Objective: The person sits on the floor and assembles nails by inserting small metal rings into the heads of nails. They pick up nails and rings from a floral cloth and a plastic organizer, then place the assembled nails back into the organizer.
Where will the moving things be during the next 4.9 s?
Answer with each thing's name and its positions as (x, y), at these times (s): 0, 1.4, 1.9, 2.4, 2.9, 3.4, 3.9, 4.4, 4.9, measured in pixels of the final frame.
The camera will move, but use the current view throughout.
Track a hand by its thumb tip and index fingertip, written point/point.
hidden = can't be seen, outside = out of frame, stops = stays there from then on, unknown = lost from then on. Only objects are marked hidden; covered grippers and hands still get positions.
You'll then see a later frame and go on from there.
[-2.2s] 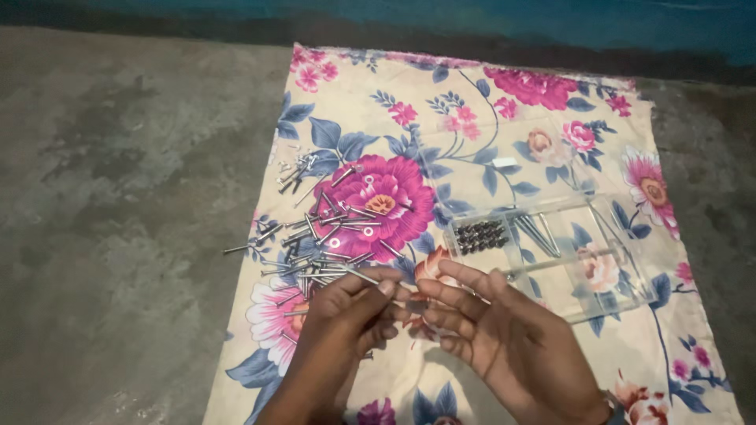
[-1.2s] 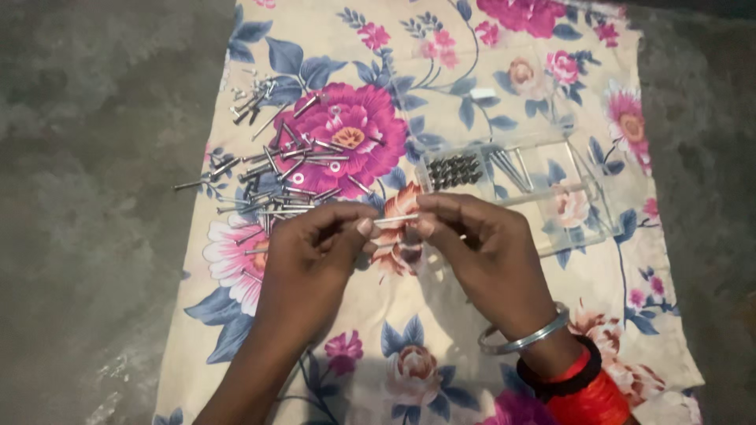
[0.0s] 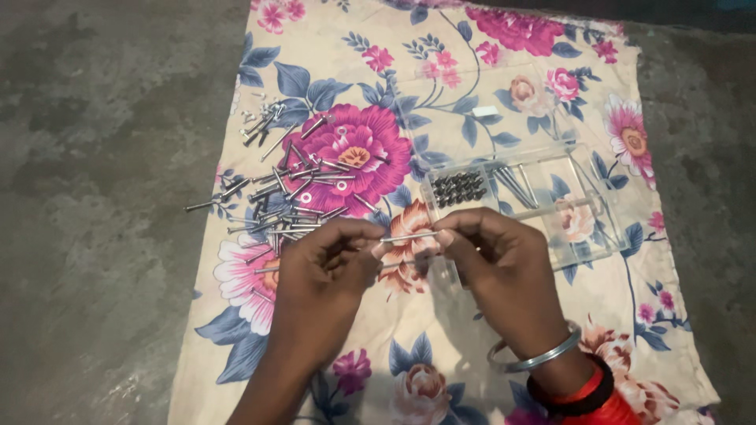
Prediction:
long silver nail: (409, 237) (405, 241) (462, 229) (531, 205) (529, 210) hidden hidden hidden hidden
left hand: (381, 252)/(385, 239) (373, 237)/(377, 251) (375, 243)/(376, 246) (367, 243)/(368, 246) (374, 244)/(369, 247) (373, 243)/(371, 248) (380, 243)/(372, 248) (379, 242)/(372, 243) (320, 237)/(303, 206)
right hand: (441, 236)/(435, 230) (433, 248)/(424, 236) (481, 224)/(479, 215) (554, 202)/(553, 195) (545, 201)/(550, 205) (529, 212)/(525, 187) (518, 212)/(515, 182) (518, 212)/(519, 187) (540, 202)/(549, 170)

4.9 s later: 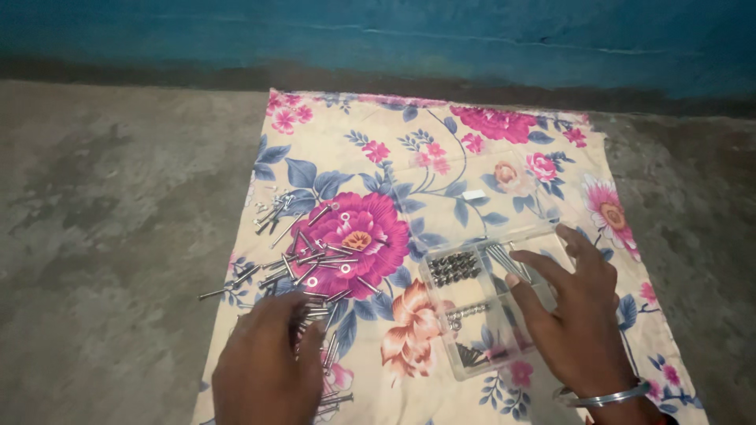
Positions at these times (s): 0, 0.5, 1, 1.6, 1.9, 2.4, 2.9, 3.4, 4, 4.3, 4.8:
long silver nail: hidden hidden (340, 340) (373, 361) (388, 321) (391, 326) (391, 325) (387, 326) (387, 329) (389, 329) (395, 329)
left hand: (315, 327)/(301, 298) (326, 358)/(312, 340) (326, 359)/(317, 341) (365, 380)/(355, 361) (344, 334)/(340, 297) (364, 334)/(370, 332) (364, 326)/(370, 331) (368, 336)/(371, 328) (363, 322)/(359, 352) (362, 320)/(362, 361) (374, 341)/(370, 337)
right hand: (513, 284)/(517, 255) (491, 300)/(496, 271) (468, 312)/(471, 283) (399, 364)/(390, 342) (436, 324)/(431, 313) (419, 331)/(410, 318) (415, 328)/(410, 318) (414, 329)/(408, 320) (412, 332)/(409, 320) (418, 329)/(414, 319) (422, 326)/(415, 320)

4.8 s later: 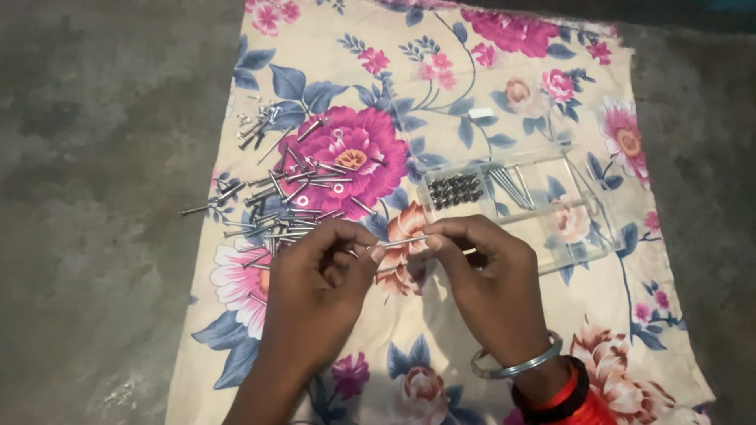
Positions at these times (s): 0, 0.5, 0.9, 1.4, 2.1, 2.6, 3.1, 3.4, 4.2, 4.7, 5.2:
long silver nail: (403, 241) (397, 241) (399, 237) (383, 249) (389, 229) (392, 242) (394, 242) (396, 242) (396, 251) (395, 249) (395, 238)
left hand: (379, 253)/(375, 249) (365, 237)/(364, 258) (366, 236)/(370, 251) (355, 227)/(353, 269) (347, 223)/(359, 258) (359, 233)/(370, 257) (360, 231)/(368, 263) (361, 232)/(366, 265) (357, 232)/(370, 259) (357, 232)/(370, 259) (361, 238)/(372, 251)
right hand: (433, 239)/(426, 233) (428, 242)/(424, 237) (430, 237)/(423, 234) (412, 262)/(406, 251) (428, 248)/(426, 222) (430, 248)/(408, 240) (437, 244)/(413, 237) (437, 242)/(414, 236) (438, 254)/(418, 249) (436, 256)/(419, 248) (430, 244)/(418, 231)

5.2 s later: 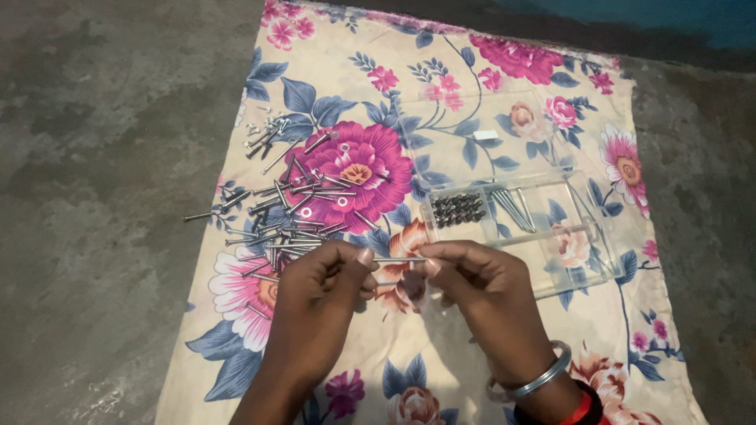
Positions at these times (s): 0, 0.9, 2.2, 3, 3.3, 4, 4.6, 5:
long silver nail: (399, 260) (521, 235) hidden hidden hidden hidden hidden hidden
left hand: (366, 259)/(376, 272) (371, 260)/(376, 264) (376, 268)/(377, 273) (378, 269)/(379, 274) (380, 270)/(381, 275) (375, 269)/(376, 276) (323, 247)/(325, 251) (327, 275)/(311, 228)
right hand: (433, 267)/(421, 254) (540, 233)/(539, 228) (504, 242)/(502, 216) (506, 248)/(509, 233) (502, 247)/(508, 230) (501, 250)/(505, 232) (505, 248)/(514, 222) (436, 286)/(442, 258)

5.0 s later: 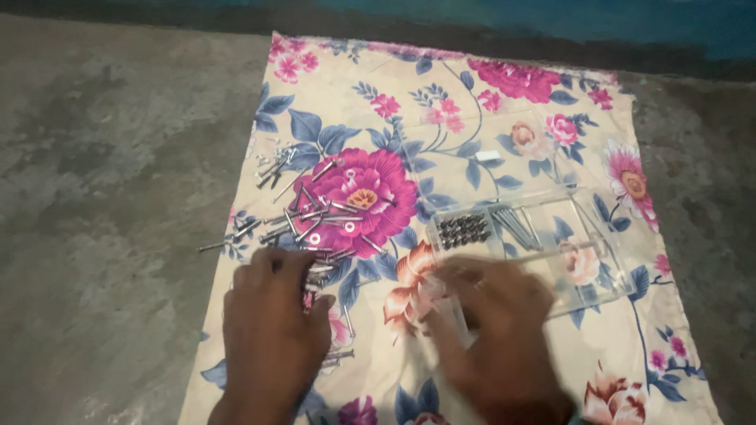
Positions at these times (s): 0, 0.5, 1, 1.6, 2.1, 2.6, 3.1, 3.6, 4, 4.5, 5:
pile of loose nails and rings: (304, 237) (304, 237) (304, 237) (304, 237) (311, 248) (319, 250) (330, 248) (328, 262) (316, 262) stops
left hand: (328, 302)/(312, 257) (321, 279)/(319, 271) (331, 282)/(326, 278) (327, 352)/(323, 326) (363, 269)/(319, 212) (365, 270)/(329, 214) (385, 227)/(362, 172) (389, 289)/(358, 224) (371, 252)/(341, 196) (364, 224)/(340, 169) (354, 230)/(332, 180)
right hand: (432, 310)/(437, 282) (374, 373)/(376, 343) (405, 336)/(405, 313) (420, 326)/(422, 306) (411, 336)/(414, 323) (417, 335)/(421, 314) (430, 332)/(435, 319) (446, 322)/(442, 301) (441, 321)/(444, 297) (445, 322)/(450, 297) (446, 313)/(448, 289)

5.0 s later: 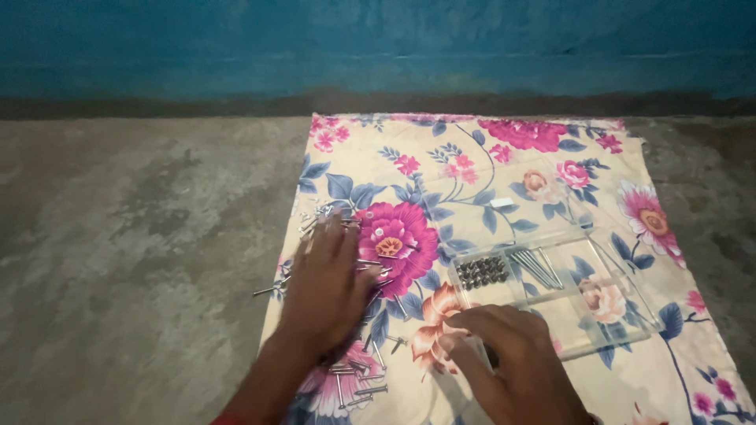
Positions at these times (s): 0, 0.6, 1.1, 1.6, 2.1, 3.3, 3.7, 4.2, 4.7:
left hand: (370, 272)/(351, 230) (255, 284)/(250, 283) (271, 293)/(264, 288) (360, 346)/(313, 289) (373, 327)/(321, 269) (397, 340)/(343, 274) (399, 348)/(357, 285) (398, 343)/(351, 282) (406, 349)/(368, 286)
right hand: (453, 347)/(456, 325) (458, 344)/(462, 332) (459, 344)/(461, 327) (456, 341)/(463, 322) (414, 351)/(422, 346) (438, 365)/(444, 352) (433, 368)/(440, 354) (431, 361)/(438, 346) (431, 358)/(435, 346)

